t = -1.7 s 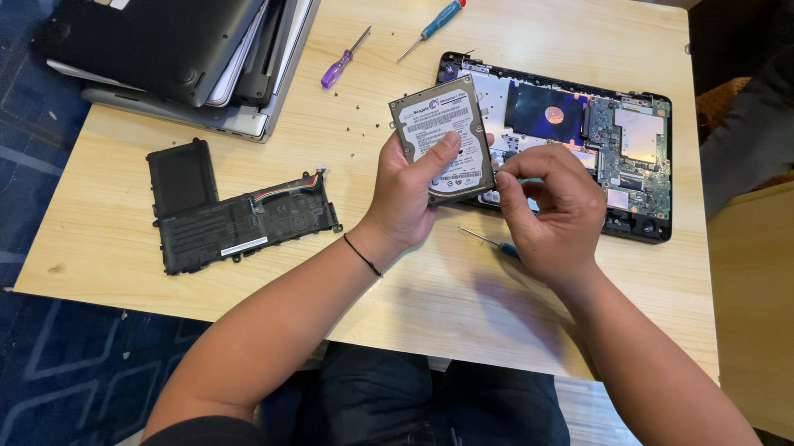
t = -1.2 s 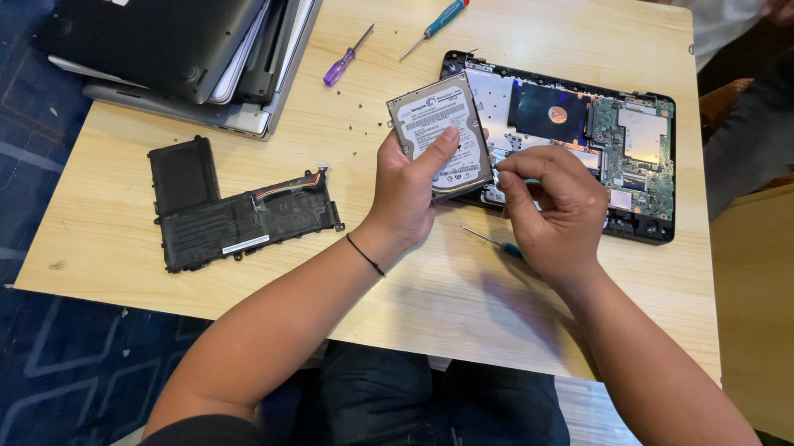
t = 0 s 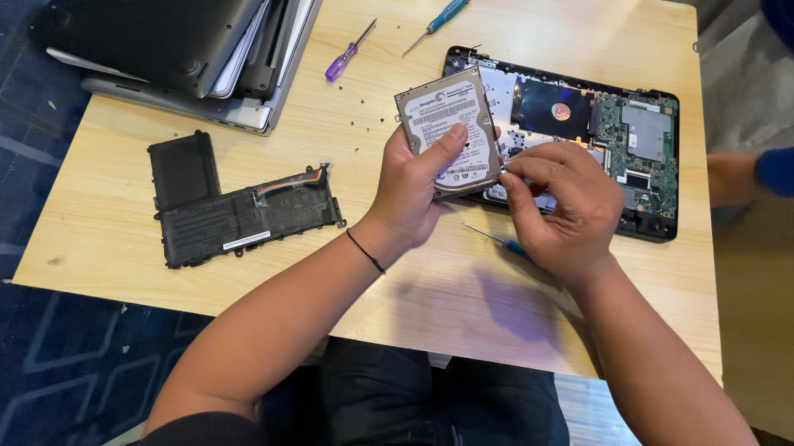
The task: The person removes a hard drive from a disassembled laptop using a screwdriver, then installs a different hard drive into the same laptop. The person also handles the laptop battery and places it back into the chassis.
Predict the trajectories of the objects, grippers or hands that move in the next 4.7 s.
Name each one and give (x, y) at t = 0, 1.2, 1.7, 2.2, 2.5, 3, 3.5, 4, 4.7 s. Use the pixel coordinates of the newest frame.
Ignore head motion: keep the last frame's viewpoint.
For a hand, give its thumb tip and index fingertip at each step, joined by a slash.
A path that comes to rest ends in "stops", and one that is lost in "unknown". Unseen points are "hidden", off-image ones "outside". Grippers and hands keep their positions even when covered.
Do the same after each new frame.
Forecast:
Seagate laptop hard drive: (449, 133) (453, 141) (447, 138) (443, 140) (444, 142) (439, 132) (441, 132) (442, 136) (435, 123)
left hand: (471, 122)/(467, 107) (470, 136)/(472, 115) (465, 131)/(466, 108) (463, 134)/(460, 112) (465, 140)/(464, 115) (457, 123)/(452, 103) (456, 125)/(454, 105) (463, 128)/(458, 105) (444, 118)/(459, 91)
right hand: (504, 169)/(507, 168) (514, 192)/(508, 195) (503, 196)/(501, 192) (495, 201)/(495, 193) (491, 202)/(493, 194) (491, 188)/(498, 174) (493, 187)/(500, 174) (489, 194)/(496, 188) (523, 238)/(530, 224)

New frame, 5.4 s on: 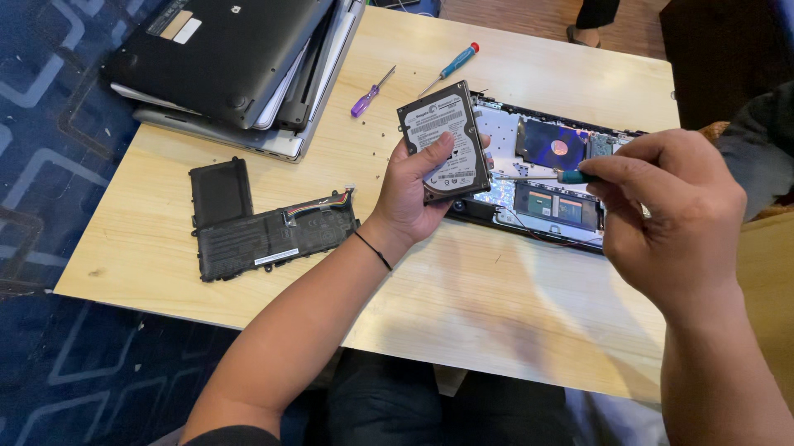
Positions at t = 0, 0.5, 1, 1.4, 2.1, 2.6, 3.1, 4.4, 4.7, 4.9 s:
Seagate laptop hard drive: (443, 142) (446, 142) (445, 142) (444, 141) (426, 130) (426, 129) (433, 137) (432, 161) (437, 168) (442, 166)
teal-handled screwdriver: (571, 177) (571, 177) (573, 176) (569, 174) (556, 148) (556, 153) (566, 162) (550, 165) (547, 166) (547, 177)
left hand: (451, 136)/(462, 116) (454, 139)/(465, 115) (453, 139)/(469, 118) (453, 139)/(469, 116) (436, 126)/(446, 107) (435, 128)/(446, 108) (442, 138)/(454, 114) (431, 139)/(432, 131) (435, 143)/(435, 137) (444, 147)/(453, 143)
right hand: (602, 172)/(587, 166) (607, 172)/(589, 165) (611, 166)/(594, 160) (603, 160)/(589, 156) (583, 146)/(600, 129) (592, 132)/(590, 139) (603, 152)/(594, 138) unknown

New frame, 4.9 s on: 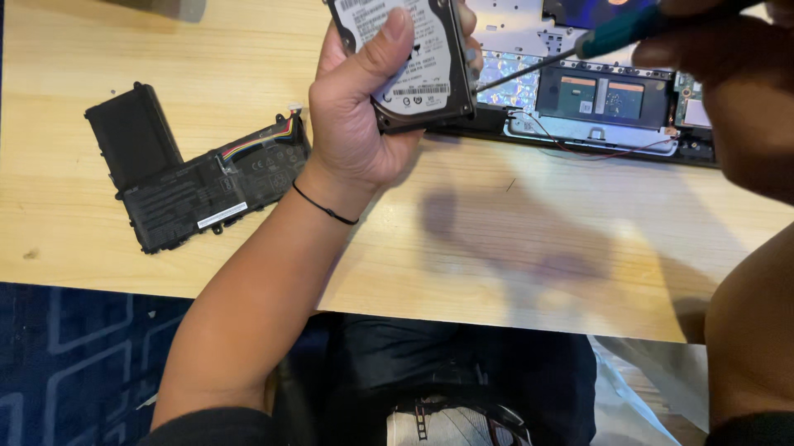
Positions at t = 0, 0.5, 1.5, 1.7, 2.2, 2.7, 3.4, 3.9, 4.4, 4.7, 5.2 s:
Seagate laptop hard drive: (407, 56) (403, 47) (399, 37) (388, 34) (390, 30) (396, 30) (402, 33) (379, 22) (391, 30) (388, 27) (379, 22)
teal-handled screwdriver: (595, 42) (601, 85) (603, 53) (599, 44) (602, 58) (606, 51) (605, 52) (599, 36) (609, 44) (608, 54) (606, 43)
left hand: (402, 19)/(423, 7) (416, 33)/(440, 0) (403, 17)/outside (389, 13)/outside (392, 11)/outside (402, 17)/outside (410, 21)/outside (385, 6)/outside (398, 15)/outside (391, 13)/outside (384, 8)/outside
right hand: (682, 21)/(668, 38) (647, 66)/(674, 37) (707, 15)/(679, 1) (664, 46)/(675, 21) (668, 30)/(681, 6) (669, 15)/outside (645, 60)/outside (638, 62)/outside (659, 18)/outside (653, 46)/outside (668, 56)/outside

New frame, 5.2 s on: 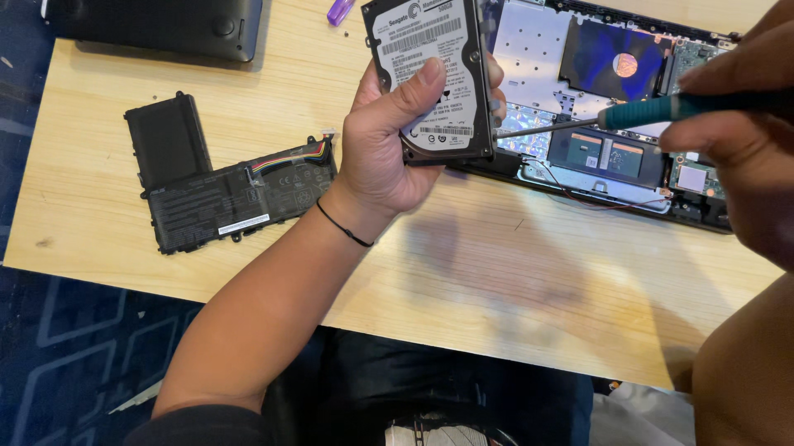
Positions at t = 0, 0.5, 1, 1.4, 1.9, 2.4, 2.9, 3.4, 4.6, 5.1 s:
Seagate laptop hard drive: (429, 77) (423, 72) (429, 76) (424, 71) (393, 46) (392, 38) (493, 259) (495, 248) stops
teal-handled screwdriver: (618, 116) (614, 112) (612, 121) (609, 107) (600, 72) (612, 28) outside outside outside (616, 106)
left hand: (440, 68)/(465, 43) (437, 64)/(459, 38) (441, 69)/(464, 40) (435, 59)/(456, 31) (398, 27)/outside (402, 47)/outside (505, 269)/(545, 214) (450, 110)/(470, 93) (452, 30)/(462, 35) (497, 39)/(493, 39)
right hand: (671, 135)/(690, 77) (641, 133)/(687, 82) (694, 85)/(684, 77) (634, 109)/(677, 72) (646, 31)/(663, 73) (644, 0)/(665, 15) outside outside outside/(697, 6) (650, 109)/(644, 84)

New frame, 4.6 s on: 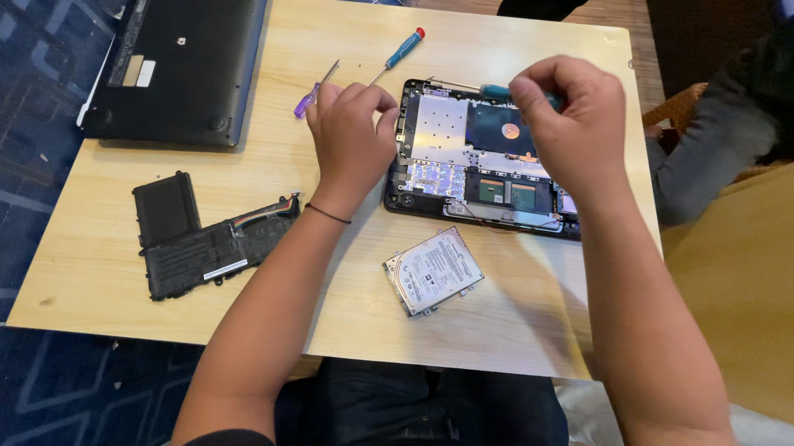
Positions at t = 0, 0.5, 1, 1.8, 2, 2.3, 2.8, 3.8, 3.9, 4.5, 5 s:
Seagate laptop hard drive: (433, 271) (433, 271) (433, 271) (433, 271) (433, 271) (433, 271) (433, 271) (437, 266) (436, 265) (430, 235) (362, 177)
teal-handled screwdriver: (493, 90) (487, 154) (479, 158) (478, 157) (479, 159) (475, 161) (477, 162) (494, 148) (497, 147) (520, 131) (536, 127)
tiny screw: hidden hidden (424, 143) (422, 144) (423, 144) (423, 141) (423, 140) (441, 124) (443, 121) (472, 100) (476, 105)
left hand: (382, 116)/(388, 119) (405, 119)/(404, 119) (423, 139)/(423, 143) (417, 134)/(419, 138) (418, 137)/(419, 140) (419, 137)/(419, 138) (419, 136)/(421, 135) (429, 311)/(437, 260) (430, 307)/(434, 259) (416, 254)/(425, 226) (352, 143)/(337, 130)
right hand: (517, 86)/(519, 93) (508, 154)/(500, 139) (498, 161)/(487, 148) (497, 159)/(490, 150) (495, 160)/(488, 151) (496, 161)/(485, 154) (502, 163)/(487, 160) (519, 151)/(506, 148) (520, 150)/(509, 146) (542, 135)/(544, 133) (561, 125)/(556, 123)

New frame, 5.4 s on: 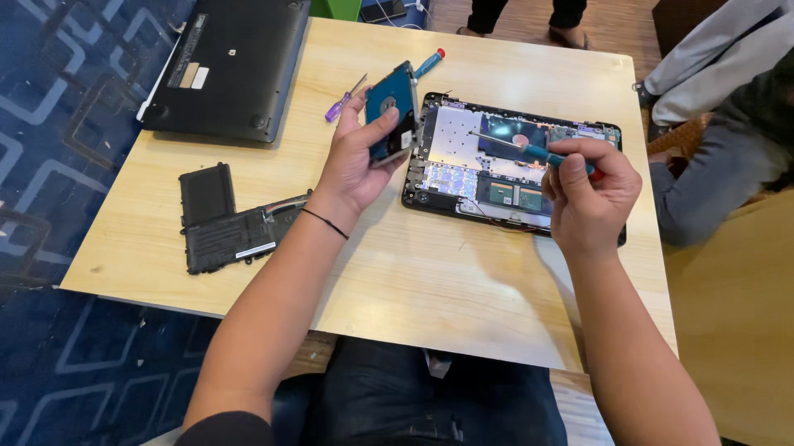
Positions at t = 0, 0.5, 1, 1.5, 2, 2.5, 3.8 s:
Seagate laptop hard drive: (392, 114) (417, 143) (421, 145) (413, 141) (406, 135) (402, 131) (397, 128)
teal-handled screwdriver: (535, 151) (489, 193) (482, 200) (478, 189) (482, 184) (484, 181) (487, 179)
tiny screw: (473, 133) (425, 172) (420, 182) (417, 180) (420, 178) hidden hidden
left hand: (396, 109)/(375, 89) (412, 136)/(420, 101) (417, 141)/(420, 99) (417, 138)/(401, 91) (417, 136)/(388, 84) (415, 131)/(383, 81) (410, 127)/(384, 89)
right hand: (572, 152)/(555, 149) (517, 201)/(512, 195) (504, 209)/(503, 203) (500, 194)/(498, 190) (508, 175)/(499, 182) (515, 171)/(511, 197) (495, 194)/(515, 173)

